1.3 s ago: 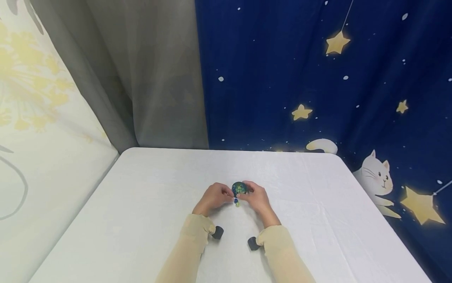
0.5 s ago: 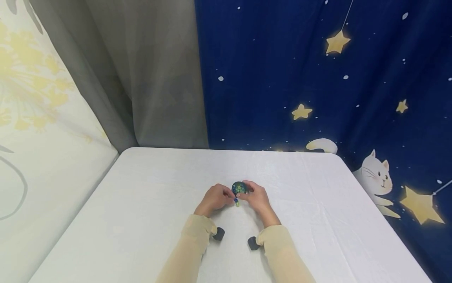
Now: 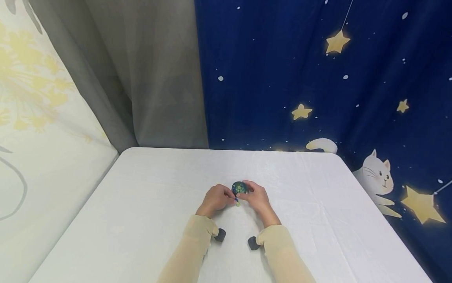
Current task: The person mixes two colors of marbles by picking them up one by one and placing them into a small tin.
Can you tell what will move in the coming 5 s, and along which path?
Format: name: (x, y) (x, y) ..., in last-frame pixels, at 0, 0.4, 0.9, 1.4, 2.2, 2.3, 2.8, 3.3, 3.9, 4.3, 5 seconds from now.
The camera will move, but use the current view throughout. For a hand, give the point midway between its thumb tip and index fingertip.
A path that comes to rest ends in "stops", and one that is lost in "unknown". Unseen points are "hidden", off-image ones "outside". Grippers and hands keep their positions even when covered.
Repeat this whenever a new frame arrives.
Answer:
dark blue marble: (236, 200) (236, 200) (233, 198) (230, 196) (227, 184) (228, 183) (230, 178) (231, 174) (232, 173) hidden hidden
left hand: (231, 201) (230, 201) (228, 199) (225, 196) (222, 185) (223, 184) (225, 180) (226, 175) (227, 174) (228, 176) (228, 185)

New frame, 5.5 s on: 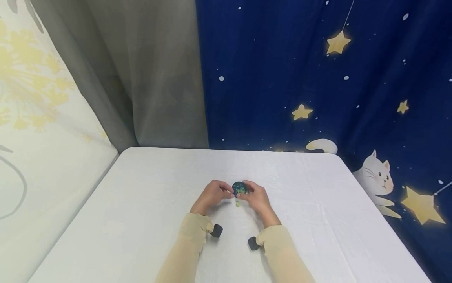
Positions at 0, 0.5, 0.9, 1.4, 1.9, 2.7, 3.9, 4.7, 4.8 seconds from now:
light green marble: (238, 204) (238, 204) (238, 204) (238, 204) (238, 204) (236, 202) (230, 187) (232, 178) (233, 178)
left hand: (229, 195) (230, 200) (231, 203) (233, 205) (233, 205) (231, 204) (226, 189) (229, 179) (228, 178)

